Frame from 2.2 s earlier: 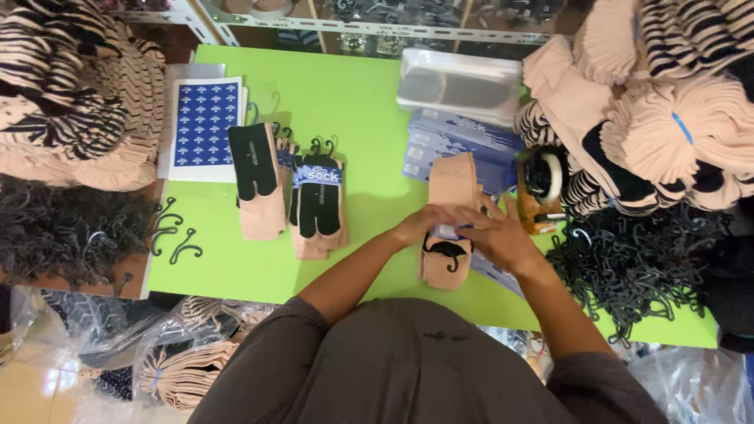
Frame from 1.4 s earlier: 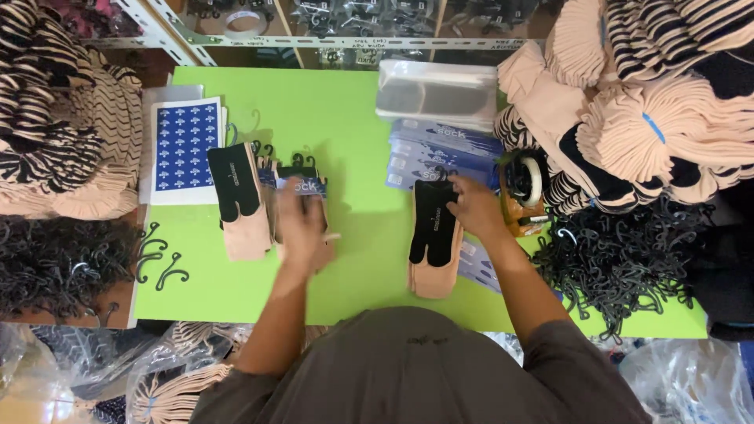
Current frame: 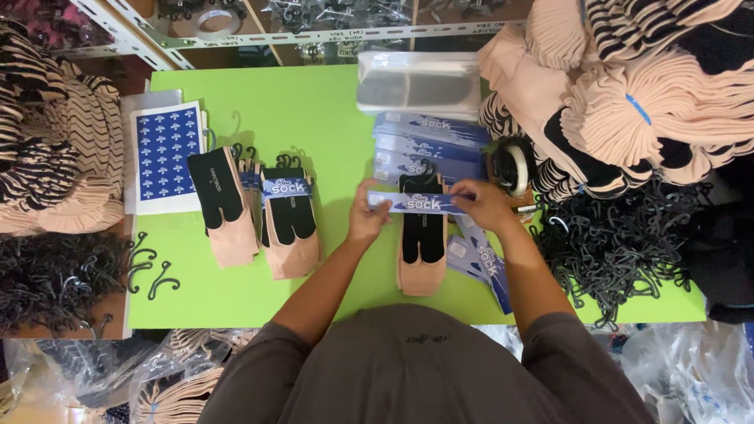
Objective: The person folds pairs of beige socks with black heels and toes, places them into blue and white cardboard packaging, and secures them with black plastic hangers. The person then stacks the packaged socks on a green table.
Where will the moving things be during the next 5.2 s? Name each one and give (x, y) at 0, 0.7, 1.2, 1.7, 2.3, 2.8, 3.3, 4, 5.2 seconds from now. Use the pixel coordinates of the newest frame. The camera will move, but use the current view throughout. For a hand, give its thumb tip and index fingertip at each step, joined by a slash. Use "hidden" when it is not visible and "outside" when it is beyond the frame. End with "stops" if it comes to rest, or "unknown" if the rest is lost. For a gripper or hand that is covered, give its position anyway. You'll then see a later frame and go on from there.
beige and black sock pair: (422, 236) (429, 224) (423, 209) (421, 206) (422, 208) (422, 209) (422, 207) (368, 195) (327, 208)
beige and black sock pair: hidden hidden hidden hidden hidden hidden hidden (415, 246) (398, 252)
blue and white cardboard sock label: (418, 204) (431, 198) (424, 232) (423, 231) (424, 233) (423, 233) (420, 233) (381, 177) (323, 177)
left hand: (390, 203)/(378, 184) (420, 203)/(414, 191) (405, 239)/(416, 234) (419, 240)/(424, 227) (420, 241)/(426, 225) (420, 241)/(426, 222) (420, 242)/(426, 224) (359, 204)/(352, 187) (315, 194)/(305, 173)
right hand: (453, 203)/(450, 194) (439, 200)/(449, 177) (440, 243)/(428, 232) (477, 218)/(508, 197) (499, 196)/(518, 184) (517, 211)/(523, 209) (429, 230)/(437, 214) (412, 186)/(409, 158) (396, 223)/(409, 203)

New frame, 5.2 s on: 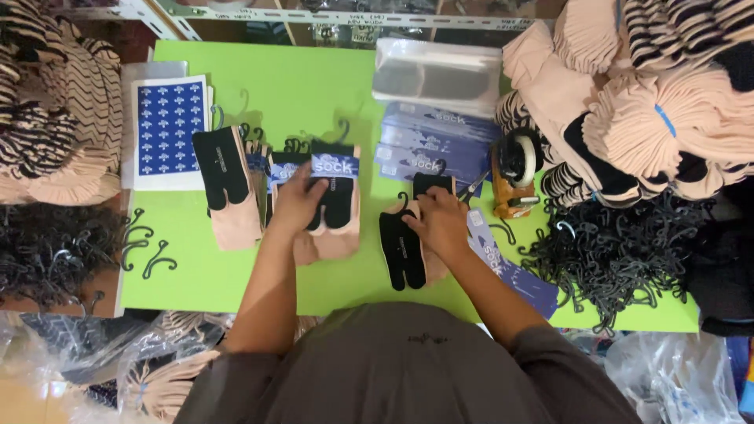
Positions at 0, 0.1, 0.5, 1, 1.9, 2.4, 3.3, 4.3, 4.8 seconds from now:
beige and black sock pair: (335, 198) (345, 214) stops
beige and black sock pair: (405, 247) (407, 255) (409, 258) (442, 208) (437, 238) (437, 231) (438, 236) (432, 222) (429, 219)
blue and white cardboard sock label: (333, 166) (345, 185) stops
blue and white cardboard sock label: hidden hidden hidden (489, 263) (487, 259) (464, 251) (440, 208) (430, 235) (426, 234)
left hand: (326, 183)/(316, 161) (336, 190)/(315, 161) (408, 228)/(405, 212) (432, 234)/(430, 220) (422, 249)/(410, 227) (444, 256)/(436, 227) (430, 210)/(417, 202) (422, 251)/(427, 239) (417, 243)/(428, 234)
right hand: (404, 218)/(419, 199) (404, 220)/(412, 204) (408, 225)/(414, 198) (453, 196)/(481, 151) (485, 241)/(486, 236) (469, 243)/(462, 234) (446, 211)/(465, 191) (436, 250)/(436, 230) (430, 246)/(430, 224)

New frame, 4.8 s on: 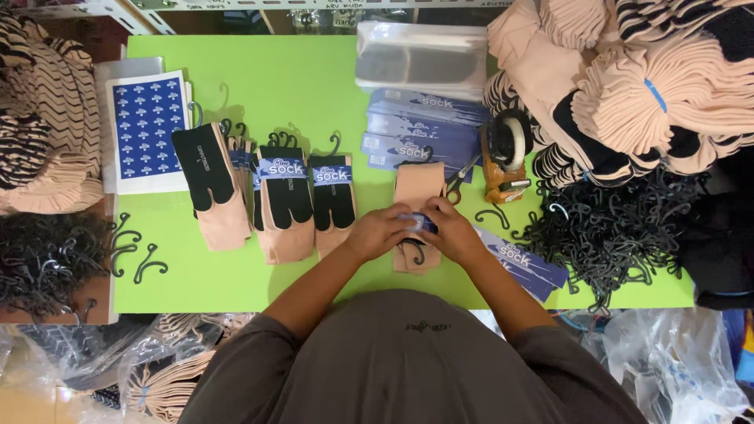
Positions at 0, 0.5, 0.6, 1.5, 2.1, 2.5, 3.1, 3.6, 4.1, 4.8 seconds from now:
beige and black sock pair: (418, 206) (418, 204) (418, 204) (418, 204) (418, 206) (415, 185) (329, 203) stops
beige and black sock pair: hidden hidden hidden hidden hidden (420, 237) (419, 218) (425, 235) (426, 230) (425, 237)
blue and white cardboard sock label: (416, 221) (418, 218) (417, 218) (411, 224) (418, 224) (408, 197) (325, 174) stops
blue and white cardboard sock label: hidden hidden hidden hidden hidden hidden hidden hidden (500, 251) (454, 223)
left hand: (407, 231)/(418, 221) (412, 232)/(416, 219) (413, 231)/(417, 218) (412, 234)/(418, 219) (413, 233)/(419, 217) (388, 188)/(407, 183) (359, 192)/(346, 167) (427, 212)/(423, 194) (416, 220)/(411, 218) (426, 220)/(421, 213)
right hand: (420, 233)/(419, 211) (508, 176)/(518, 174) (509, 172)/(516, 171) (420, 220)/(428, 221) (429, 217)/(459, 176) (435, 202)/(422, 192) (426, 176)/(437, 165) (436, 207)/(441, 176) (487, 248)/(495, 231) (452, 215)/(449, 198)

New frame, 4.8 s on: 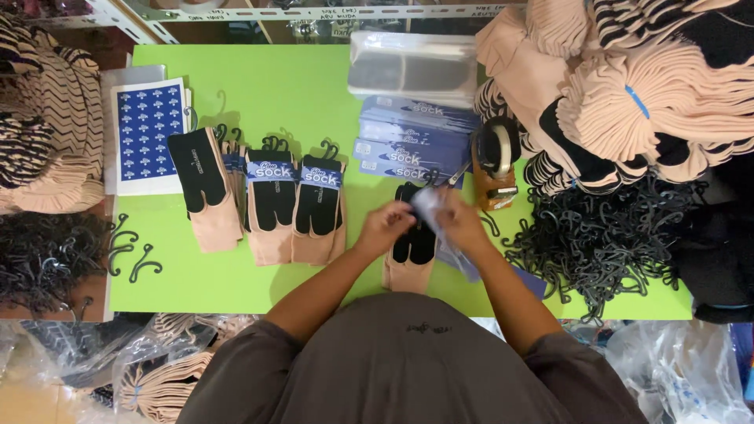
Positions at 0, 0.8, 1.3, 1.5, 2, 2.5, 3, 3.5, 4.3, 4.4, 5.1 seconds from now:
beige and black sock pair: (412, 239) (413, 224) (406, 228) (407, 225) (413, 225) (413, 225) (415, 224) (414, 224) (422, 214) (421, 214) (418, 208)
blue and white cardboard sock label: (442, 226) (448, 203) (448, 203) (448, 203) (450, 195) (408, 201) (416, 195) (415, 203) (418, 227) (424, 228) (415, 223)
left hand: (414, 222)/(409, 215) (416, 217)/(432, 196) (418, 223)/(428, 200) (419, 227)/(428, 200) (424, 228)/(426, 210) (388, 201)/(378, 189) (405, 198)/(396, 196) (407, 201)/(401, 184) (404, 236)/(408, 222) (402, 235)/(408, 221) (400, 225)/(404, 211)
right hand: (439, 217)/(436, 200) (414, 247)/(416, 234) (410, 255)/(413, 254) (415, 261)/(417, 262) (450, 202)/(458, 200) (436, 212)/(435, 195) (427, 196)/(439, 177) (430, 203)/(431, 181) (450, 235)/(440, 229) (459, 230)/(446, 222) (415, 234)/(417, 218)

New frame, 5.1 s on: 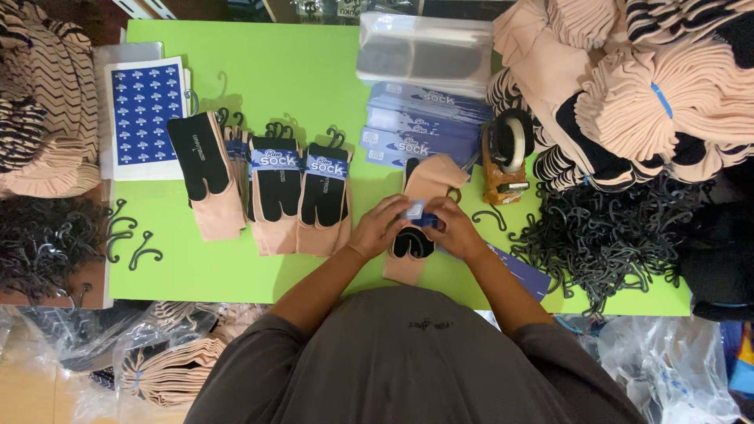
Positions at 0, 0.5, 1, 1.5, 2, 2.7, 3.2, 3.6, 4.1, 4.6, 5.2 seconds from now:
beige and black sock pair: (425, 203) (424, 204) (423, 203) (424, 200) (406, 178) (298, 208) stops
beige and black sock pair: (406, 254) (406, 254) (406, 254) (406, 254) (406, 254) (404, 233) (404, 213) (409, 220) (409, 222) (412, 222) (417, 172)
blue and white cardboard sock label: (422, 217) (421, 220) (418, 219) (419, 218) (405, 188) (300, 176) stops
blue and white cardboard sock label: hidden hidden hidden hidden hidden hidden (496, 255) (480, 243) (412, 206) (414, 195) (409, 194)
left hand: (408, 220)/(413, 206) (415, 228)/(419, 214) (414, 228)/(421, 210) (415, 226)/(421, 208) (375, 189)/(388, 154) (399, 202)/(382, 172) (414, 205)/(418, 178) (399, 220)/(387, 186) (390, 208)/(382, 193) (405, 199)/(393, 196) (394, 205)/(405, 198)
right hand: (421, 228)/(424, 212) (517, 179)/(519, 178) (504, 204)/(505, 203) (446, 215)/(441, 188) (430, 160)/(418, 150) (423, 199)/(426, 186) (426, 247)/(429, 240) (467, 224)/(467, 221) (431, 221)/(434, 206) (424, 201)/(437, 185) (419, 211)/(414, 207)

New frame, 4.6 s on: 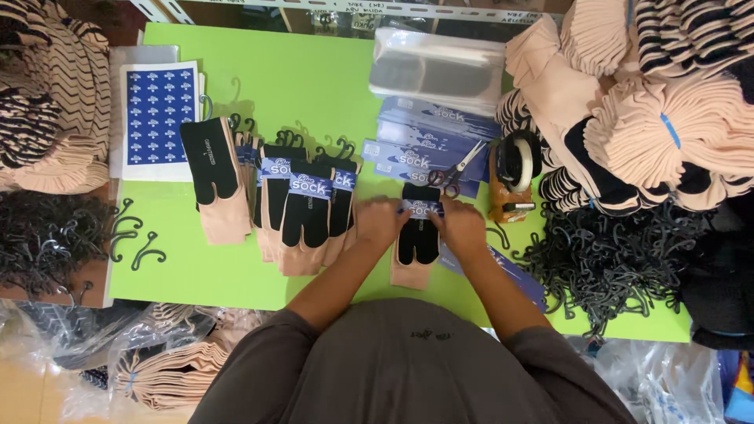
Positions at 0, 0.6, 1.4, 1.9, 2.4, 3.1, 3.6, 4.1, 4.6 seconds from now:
beige and black sock pair: (417, 234) (425, 186) (421, 207) (420, 208) (419, 206) (401, 204) (336, 209) stops
beige and black sock pair: (216, 179) (216, 179) (216, 179) (216, 179) (216, 179) (216, 179) (226, 171) (215, 172) (405, 231)
blue and white cardboard sock label: (421, 208) (416, 207) (422, 234) (422, 236) (416, 236) (401, 208) (333, 182) stops
blue and white cardboard sock label: hidden hidden hidden hidden hidden hidden (480, 268) (480, 268) (483, 252)
left hand: (411, 211)/(400, 208) (400, 217)/(411, 211) (412, 245)/(421, 231) (412, 245)/(421, 231) (413, 243)/(422, 226) (319, 170)/(377, 183) (235, 173)/(213, 172) (201, 162)/(186, 155) (396, 215)/(385, 191)
right hand: (430, 215)/(443, 200) (426, 224)/(420, 221) (430, 240)/(429, 225) (524, 202)/(525, 196) (433, 234)/(438, 205) (397, 216)/(404, 185) (326, 214)/(358, 176) (330, 221)/(348, 180) (470, 242)/(486, 228)

